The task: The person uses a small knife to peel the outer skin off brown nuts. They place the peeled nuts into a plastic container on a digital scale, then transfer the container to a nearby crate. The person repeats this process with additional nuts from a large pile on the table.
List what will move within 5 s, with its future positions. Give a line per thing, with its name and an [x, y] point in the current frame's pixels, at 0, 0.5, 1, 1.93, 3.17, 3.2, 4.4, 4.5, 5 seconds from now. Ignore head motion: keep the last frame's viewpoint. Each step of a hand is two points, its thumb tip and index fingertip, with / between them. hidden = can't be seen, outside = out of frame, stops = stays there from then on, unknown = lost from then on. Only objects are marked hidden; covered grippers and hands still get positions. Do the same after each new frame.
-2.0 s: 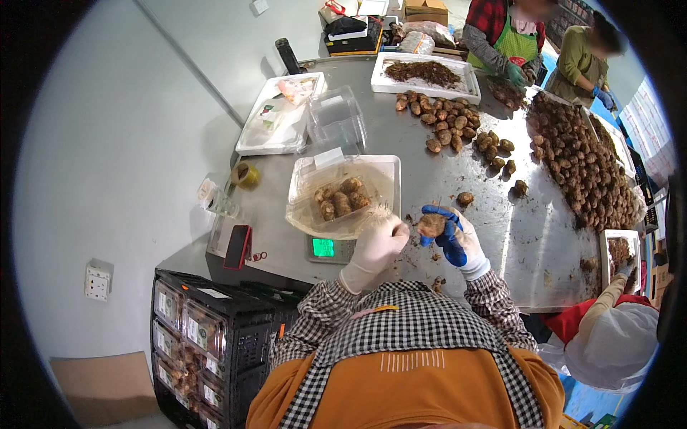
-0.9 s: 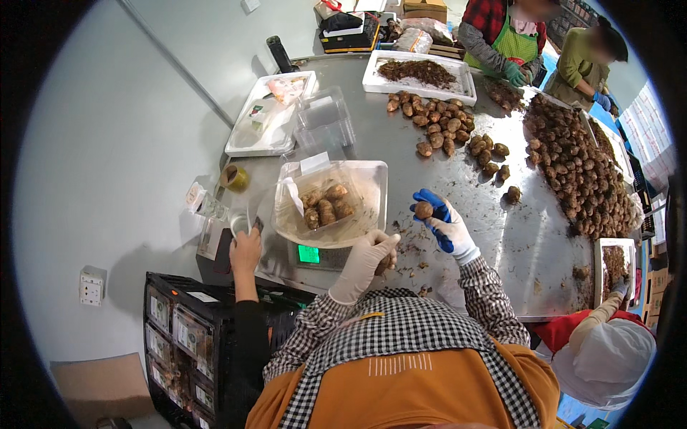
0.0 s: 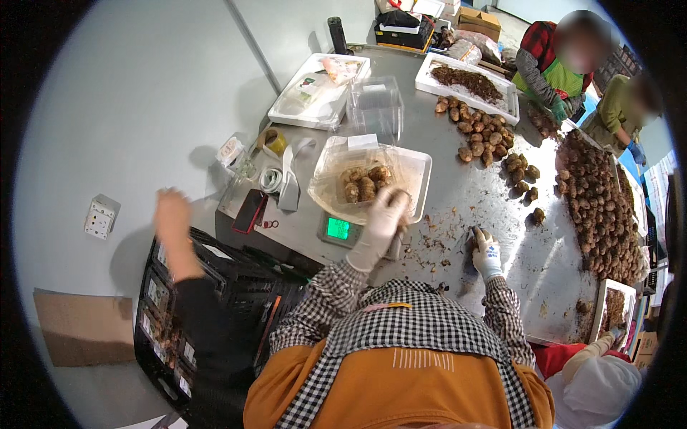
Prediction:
brown taro root: [472, 240] [441, 213] [432, 212] [376, 183] hidden hidden hidden hidden hidden
oblong brown taro root: hidden hidden hidden hidden [446, 212] [443, 212] [437, 214] [433, 216] [421, 215]
left hand: [404, 196]/[405, 189] [392, 188]/[390, 166] [421, 194]/[436, 202] [376, 184]/[368, 169] [439, 215]/[434, 182] [442, 219]/[440, 184] [430, 232]/[429, 192] [429, 235]/[430, 199] [431, 232]/[429, 202]
right hand: [479, 248]/[477, 227] [439, 230]/[442, 193] [437, 232]/[444, 200] [473, 182]/[488, 162] [462, 192]/[429, 207] [457, 195]/[425, 209] [445, 228]/[437, 203] [439, 232]/[441, 199] [440, 222]/[438, 206]

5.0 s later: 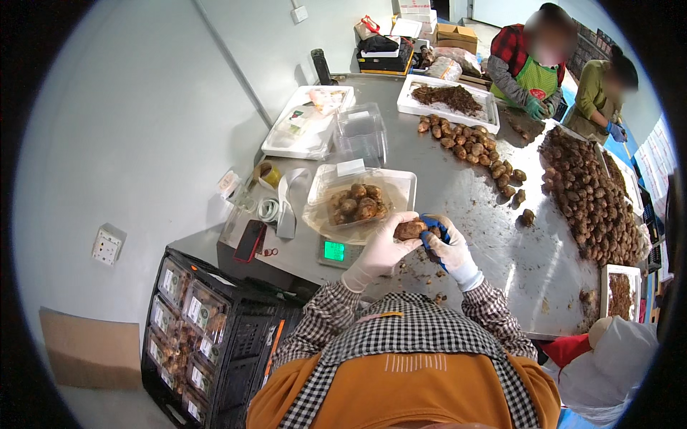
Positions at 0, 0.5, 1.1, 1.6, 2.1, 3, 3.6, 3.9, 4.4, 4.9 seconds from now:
plump brown taro root: hidden [430, 233] [425, 234] [406, 220] [404, 220] [369, 209] stops
dark brown taro root: [434, 252] [435, 255] [429, 265] [428, 263] [425, 263] [429, 251] [429, 251] [428, 252] [396, 253] [355, 253]
left hand: [420, 244]/[415, 217] [355, 195]/[344, 178] [426, 253]/[426, 216] [394, 208]/[407, 205] [394, 207]/[402, 206] [433, 267]/[432, 240] [434, 261]/[430, 240] [434, 262]/[429, 242] [403, 253]/[401, 239] [362, 252]/[357, 241]
right hand: [427, 234]/[424, 219] [440, 231]/[432, 216] [441, 228]/[417, 231] [427, 240]/[415, 244] [419, 249]/[414, 243] [442, 233]/[422, 230] [422, 259]/[429, 233] [422, 263]/[432, 233] [422, 224]/[415, 221] [346, 201]/[337, 194]

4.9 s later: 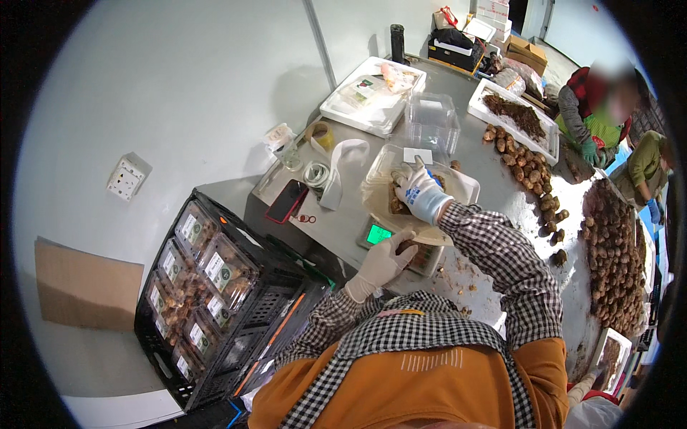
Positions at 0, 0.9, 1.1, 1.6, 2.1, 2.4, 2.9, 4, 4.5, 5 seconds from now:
dark brown taro root: [406, 247] [411, 212] [408, 201] [359, 179] [350, 187] [382, 196] [379, 194] [354, 196] [382, 190] hidden
brown taro root with pale tip: hidden [454, 214] [455, 231] [467, 254] [466, 262] [478, 262] [502, 226] stops
elongated brown taro root: [455, 165] [455, 165] [455, 165] [455, 165] [455, 165] [455, 165] [455, 165] [450, 172] [496, 179] [465, 206]
left hand: [415, 249]/[410, 234] [403, 195]/[419, 189] [406, 188]/[409, 179] [356, 168]/[364, 166] [338, 176]/[353, 176] [373, 182]/[386, 184] [371, 178]/[381, 184] [346, 181]/[353, 187] [377, 177]/[383, 181] [412, 198]/[412, 190]
right hand: [407, 189]/[399, 179] [465, 219]/[455, 201] [465, 230]/[451, 216] [459, 256]/[453, 239] [455, 270]/[453, 251] [480, 260]/[464, 254] [474, 245]/[476, 237] [446, 178]/[442, 166] [506, 188]/[486, 178] [472, 216]/[460, 188]

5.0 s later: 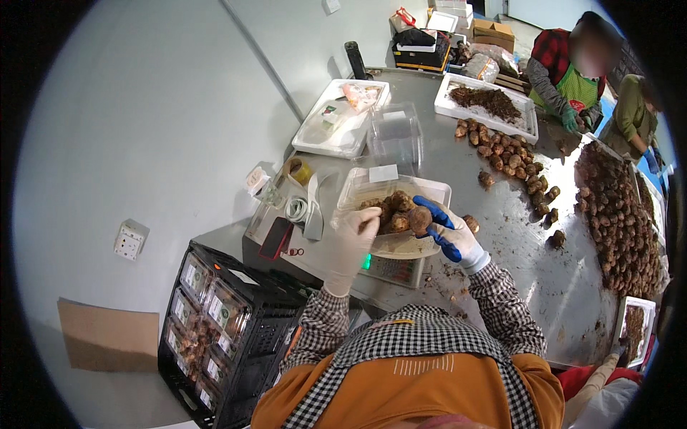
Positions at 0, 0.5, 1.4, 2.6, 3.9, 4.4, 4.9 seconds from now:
elongated brown taro root: [420, 220] [430, 241] [451, 272] [460, 266] [436, 262] [385, 217] hidden
brown taro root: hidden hidden hidden hidden hidden [323, 197] [421, 275]
left hand: [374, 220]/[373, 212] [418, 241]/[420, 226] [439, 271]/[436, 268] [449, 269]/[449, 261] [375, 224]/[358, 209] [323, 202]/[327, 192] [416, 268]/[412, 250]
right hand: [434, 225]/[421, 199] [441, 247]/[433, 227] [460, 252]/[455, 252] [475, 258]/[470, 249] [444, 263]/[436, 247] [391, 223]/[392, 211] [417, 277]/[414, 255]

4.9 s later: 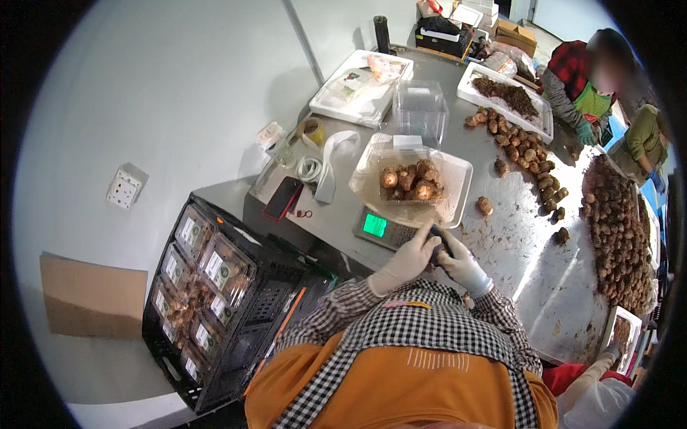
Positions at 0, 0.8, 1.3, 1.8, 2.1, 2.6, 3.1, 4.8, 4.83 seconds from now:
clear plastic clamshell box with label: [409, 182] [409, 182] [410, 184] [409, 182] [411, 180] [389, 183] [222, 276] hidden hidden
small knife: hidden hidden [458, 220] hidden hidden hidden [348, 310] [452, 240] [452, 240]
brown taro root: [437, 249] [492, 273] hidden hidden hidden hidden hidden hidden hidden
left hand: [436, 240]/[431, 221] [418, 201]/[423, 188] [363, 117]/[373, 119] [377, 195]/[373, 174] [381, 197]/[381, 193] [335, 209]/[367, 186] [214, 306]/[219, 285] [470, 198]/[469, 210] [465, 188]/[465, 196]
right hand: [437, 248]/[434, 227] [501, 238]/[507, 231] [468, 222]/[461, 218] [447, 197]/[443, 193] [450, 204]/[443, 199] [426, 236]/[423, 216] [358, 308]/[345, 304] [452, 247]/[450, 240] [454, 246]/[451, 240]

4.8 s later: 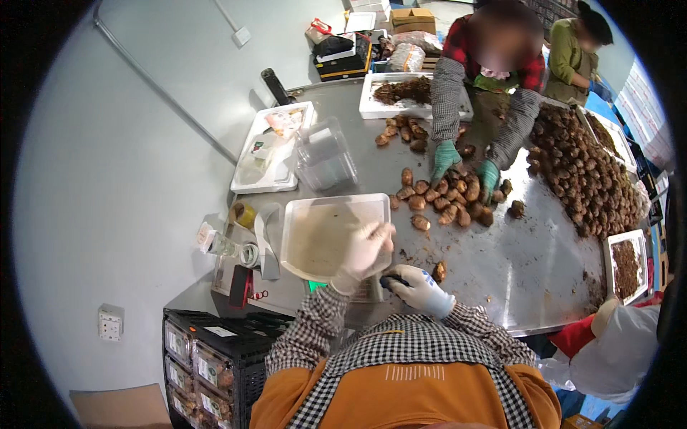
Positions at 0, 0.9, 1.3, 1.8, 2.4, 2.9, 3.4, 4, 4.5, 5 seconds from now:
clear plastic clamshell box with label: [324, 159] [326, 164] [317, 137] [335, 235] stops
small knife: [388, 282] [405, 278] [408, 281] [469, 231] hidden hidden [442, 258] [422, 253] [416, 261] [428, 247]
long tapered taro root: hidden hidden hidden hidden [445, 229] [454, 230] [419, 256] [404, 266] [402, 265] [390, 263]
oval brown taro root: hidden hidden hidden hidden [438, 242] [456, 253] [456, 283] [434, 290] [424, 287] [423, 267]
left hand: [383, 226]/[388, 232] [308, 150]/[309, 151] [291, 127]/[290, 126] [347, 271]/[348, 263] [383, 292]/[393, 280] [398, 278]/[401, 263] [411, 257]/[416, 240] [398, 282]/[398, 254] [400, 274]/[404, 259] [403, 271]/[393, 249]
right hand: [390, 288]/[387, 281] [408, 279]/[410, 281] [411, 281]/[413, 285] [465, 236]/[467, 228] [444, 252]/[441, 229] [460, 233]/[443, 226] [473, 247]/[438, 244] [433, 271]/[424, 252] [416, 271]/[412, 262] [427, 255]/[426, 249]

